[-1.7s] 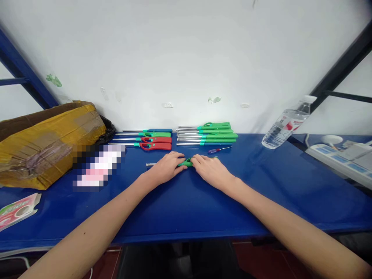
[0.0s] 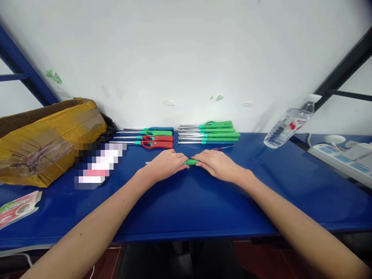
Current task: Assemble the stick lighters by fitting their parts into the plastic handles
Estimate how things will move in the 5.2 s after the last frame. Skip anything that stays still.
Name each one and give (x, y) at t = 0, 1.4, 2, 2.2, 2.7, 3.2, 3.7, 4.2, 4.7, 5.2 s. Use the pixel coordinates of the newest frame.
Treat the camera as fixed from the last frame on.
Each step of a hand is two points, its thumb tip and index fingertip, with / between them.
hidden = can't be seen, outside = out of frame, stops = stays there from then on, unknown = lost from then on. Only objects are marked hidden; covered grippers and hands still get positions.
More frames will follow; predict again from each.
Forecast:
green plastic handle half: (193, 162) (195, 163) (194, 162) (196, 162) (197, 163) (205, 157) (202, 160) (196, 164) stops
lighter mechanism with metal tube and fuel tank: (183, 163) (184, 163) (183, 162) (184, 162) (186, 163) (189, 157) (185, 161) (185, 164) stops
left hand: (189, 168)/(182, 165) (190, 167)/(189, 164) (186, 166)/(187, 163) (187, 166)/(186, 163) (188, 166)/(187, 164) (182, 161)/(178, 160) (177, 164)/(178, 161) (188, 167)/(190, 161) stops
right hand: (197, 164)/(191, 160) (196, 167)/(191, 157) (195, 167)/(191, 159) (196, 167)/(192, 162) (198, 167)/(195, 161) (203, 162)/(199, 151) (200, 165)/(194, 155) (196, 166)/(191, 161) (195, 168)/(192, 165) (196, 167)/(192, 165)

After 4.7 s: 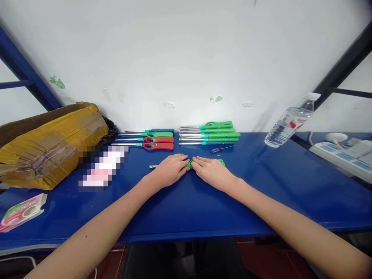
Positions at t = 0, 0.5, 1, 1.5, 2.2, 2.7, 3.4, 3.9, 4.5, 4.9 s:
right hand: (197, 168)/(193, 166) (197, 167)/(193, 166) (196, 167)/(193, 165) (197, 165)/(193, 165) (194, 166)/(192, 165) (194, 166)/(191, 164) (194, 166)/(190, 164) (194, 165)/(190, 164) (194, 168)/(188, 154) (196, 167)/(186, 155)

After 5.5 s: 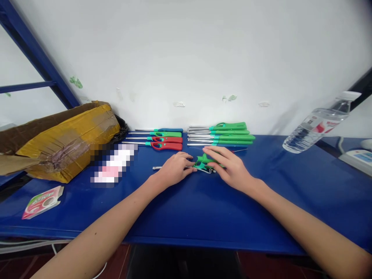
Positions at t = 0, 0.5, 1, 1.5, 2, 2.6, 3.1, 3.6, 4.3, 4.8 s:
green plastic handle half: (209, 160) (237, 157) (232, 159) (242, 158) (240, 158) (237, 155) (204, 132) (191, 150) (207, 153) (207, 153)
left hand: (196, 170)/(196, 167) (196, 170)/(197, 166) (193, 170)/(195, 167) (190, 172)/(193, 163) (194, 174)/(196, 161) (199, 170)/(201, 161) (199, 168)/(201, 162) (198, 172)/(200, 165) (199, 166)/(198, 162) (197, 162)/(195, 158)
right hand: (212, 164)/(203, 150) (237, 130)/(221, 138) (227, 141)/(218, 137) (229, 139)/(231, 142) (237, 138)/(230, 142) (233, 134)/(225, 137) (202, 132)/(199, 137) (191, 147)/(188, 150) (215, 169)/(214, 167) (216, 160)/(215, 160)

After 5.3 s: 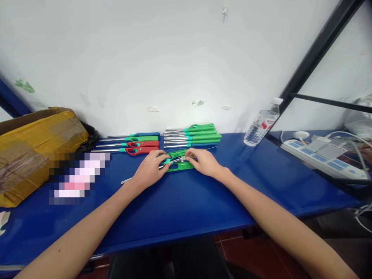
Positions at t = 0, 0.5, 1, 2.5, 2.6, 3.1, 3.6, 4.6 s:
left hand: (170, 163)/(171, 158) (170, 161)/(171, 157) (169, 162)/(170, 158) (167, 162)/(169, 161) (167, 163)/(168, 161) (172, 169)/(172, 163) (175, 173)/(173, 166) (163, 163)/(162, 162)
right hand: (187, 159)/(186, 158) (187, 158)/(186, 158) (186, 159)/(185, 159) (190, 163)/(186, 161) (190, 163)/(185, 161) (204, 148)/(200, 147) (198, 155)/(194, 154) (189, 161)/(186, 161)

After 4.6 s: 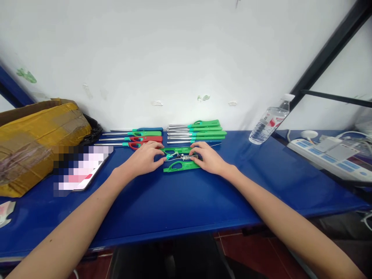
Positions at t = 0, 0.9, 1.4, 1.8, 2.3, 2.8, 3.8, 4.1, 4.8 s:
green plastic handle half: (184, 166) (184, 166) (184, 166) (184, 166) (184, 166) (184, 166) (195, 154) (195, 143) (182, 149)
lighter mechanism with metal tube and fuel tank: (173, 157) (172, 157) (170, 157) (166, 159) (172, 158) (172, 155) (172, 161) (175, 164) (175, 169)
left hand: (166, 158)/(165, 158) (166, 157)/(163, 161) (164, 155)/(161, 159) (157, 154)/(153, 157) (168, 162)/(165, 161) (166, 159)/(165, 160) (171, 164)/(175, 158) (169, 166)/(177, 165) (179, 173)/(180, 170)
right hand: (192, 158)/(189, 157) (192, 158)/(188, 156) (191, 158)/(187, 157) (191, 158)/(190, 158) (191, 157)/(189, 156) (192, 154)/(188, 152) (200, 161)/(201, 153) (197, 148)/(199, 141) (189, 149)/(183, 146)

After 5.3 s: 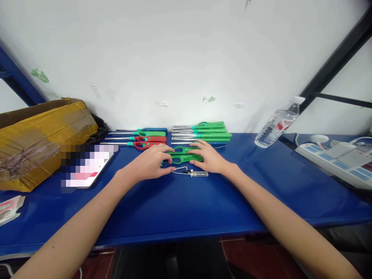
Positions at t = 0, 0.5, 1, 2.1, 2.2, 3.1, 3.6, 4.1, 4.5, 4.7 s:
green plastic handle half: (187, 158) (191, 154) (199, 151) (185, 167) (185, 167) (184, 162) stops
lighter mechanism with metal tube and fuel tank: (176, 170) (174, 164) (171, 159) (172, 158) (172, 158) (176, 156) (175, 155) (172, 156) stops
left hand: (175, 170)/(171, 168) (170, 166)/(164, 168) (169, 159)/(164, 160) (170, 158)/(169, 159) (171, 158)/(170, 158) (180, 167)/(176, 162) (175, 159)/(175, 156) (164, 158)/(165, 160) stops
right hand: (191, 163)/(187, 155) (192, 157)/(192, 150) (203, 153)/(205, 146) (193, 173)/(192, 166) (193, 169)/(190, 161) (193, 156)/(192, 155) (193, 156)/(191, 155) (191, 156)/(187, 156) (192, 157)/(188, 155) (194, 155)/(191, 154)

